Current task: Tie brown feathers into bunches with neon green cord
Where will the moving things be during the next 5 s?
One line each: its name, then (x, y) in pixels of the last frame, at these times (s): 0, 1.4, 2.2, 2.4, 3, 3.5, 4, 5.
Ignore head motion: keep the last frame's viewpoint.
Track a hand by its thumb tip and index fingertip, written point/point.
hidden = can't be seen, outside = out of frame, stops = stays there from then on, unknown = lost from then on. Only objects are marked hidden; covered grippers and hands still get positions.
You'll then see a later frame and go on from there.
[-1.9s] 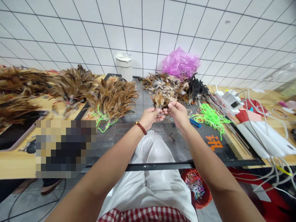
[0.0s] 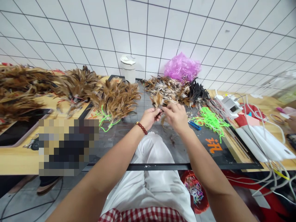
brown feather bunch: (158, 102) (158, 105) (161, 112) (167, 108) (160, 111) (163, 113) (164, 112) (163, 117)
left hand: (162, 109)/(161, 112) (161, 112)/(160, 115) (162, 116)/(160, 120) (167, 113)/(166, 106) (162, 104)/(163, 110) (166, 107)/(161, 114) (169, 107)/(164, 114) (171, 111)/(168, 117)
right hand: (166, 112)/(162, 109) (164, 115)/(158, 105) (165, 117)/(163, 117) (168, 109)/(167, 114) (161, 112)/(163, 118) (167, 111)/(161, 103) (169, 110)/(162, 103) (167, 109)/(166, 112)

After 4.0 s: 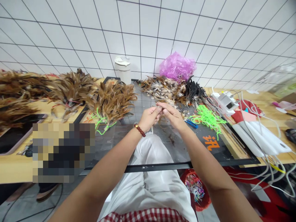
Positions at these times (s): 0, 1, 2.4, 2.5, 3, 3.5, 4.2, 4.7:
brown feather bunch: (159, 112) (159, 117) (158, 120) (158, 121) (162, 117) (159, 118) (158, 115) hidden
neon green cord piece: hidden hidden (168, 111) (166, 111) (165, 112) (164, 113) (160, 109) (155, 107)
left hand: (163, 107)/(160, 114) (166, 111)/(164, 117) (165, 110)/(163, 116) (165, 111)/(163, 117) (163, 117)/(161, 122) (165, 113)/(162, 118) (160, 109)/(161, 113) unknown
right hand: (163, 110)/(156, 103) (162, 109)/(162, 112) (173, 109)/(170, 109) (170, 110)/(167, 109) (166, 113)/(163, 113) (167, 115)/(164, 117) (163, 113)/(161, 104) (162, 112)/(163, 114)

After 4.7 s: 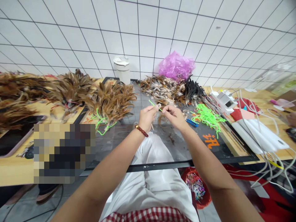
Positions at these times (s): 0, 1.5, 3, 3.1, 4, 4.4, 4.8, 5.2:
brown feather bunch: hidden (159, 114) (159, 114) (160, 113) (164, 111) (165, 110) (168, 109) (167, 107)
neon green cord piece: (155, 107) (164, 111) (158, 108) (158, 107) (162, 111) (163, 109) (167, 109) (165, 109)
right hand: (162, 111)/(163, 114) (165, 109)/(166, 111) (158, 110)/(157, 110) (160, 108)/(158, 111) (166, 106)/(165, 107) (165, 105)/(167, 109) (171, 102)/(172, 107) (173, 101)/(173, 106)

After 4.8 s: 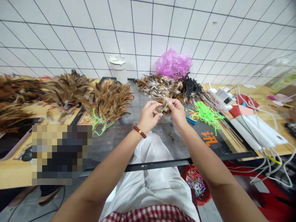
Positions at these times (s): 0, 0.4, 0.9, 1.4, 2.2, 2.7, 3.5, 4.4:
brown feather bunch: (166, 107) (164, 106) (163, 104) (160, 100) (152, 118) (162, 122) (79, 109) hidden
neon green cord piece: (164, 108) (162, 108) (162, 109) (158, 108) (151, 110) (158, 113) (96, 116) hidden
left hand: (161, 114)/(163, 107) (160, 114)/(162, 112) (159, 113)/(160, 118) (153, 106)/(154, 108) (149, 104)/(145, 109) (157, 114)/(158, 116) (94, 118)/(90, 116) (154, 121)/(153, 123)
right hand: (168, 101)/(169, 105) (170, 100)/(170, 104) (170, 99)/(171, 104) (166, 103)/(167, 107) (155, 107)/(158, 111) (161, 105)/(163, 109) (157, 109)/(158, 112) (159, 117)/(152, 110)

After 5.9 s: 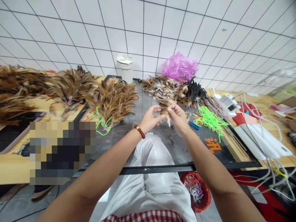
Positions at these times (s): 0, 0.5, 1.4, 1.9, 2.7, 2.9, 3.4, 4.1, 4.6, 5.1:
brown feather bunch with a dark tip: (165, 111) (166, 111) (147, 102) (149, 100) (153, 105) (159, 104) (160, 104) (152, 103) (145, 99) (158, 103)
left hand: (165, 115)/(161, 108) (169, 117)/(166, 120) (153, 108)/(153, 107) (154, 106)/(151, 108) (158, 109)/(158, 110) (161, 112)/(160, 113) (164, 113)/(162, 117) (157, 108)/(157, 109) (154, 106)/(153, 107) (162, 112)/(161, 113)
right hand: (168, 108)/(169, 109) (174, 105)/(173, 104) (173, 108)/(172, 108) (169, 112)/(166, 112) (168, 110)/(170, 108) (165, 112)/(170, 107) (160, 115)/(166, 110) (162, 116)/(163, 111) (165, 113)/(161, 112) (168, 108)/(170, 110)

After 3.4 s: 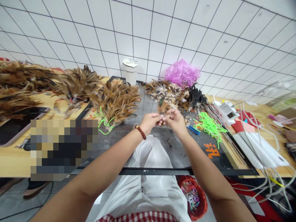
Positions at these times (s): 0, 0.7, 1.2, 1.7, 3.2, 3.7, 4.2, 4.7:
brown feather bunch with a dark tip: (162, 107) (154, 105) (148, 102) (160, 106) (164, 109) (158, 103) (149, 103) (161, 109)
left hand: (165, 116)/(164, 119) (159, 110)/(159, 112) (156, 109)/(156, 110) (164, 115)/(163, 116) (167, 119)/(167, 121) (163, 113)/(162, 116) (156, 109)/(156, 111) (165, 117)/(166, 118)
right hand: (162, 118)/(168, 113) (163, 119)/(165, 114) (166, 116)/(163, 115) (170, 111)/(172, 113) (166, 115)/(166, 114) (173, 111)/(174, 112) (166, 130)/(166, 131) (165, 113)/(166, 116)

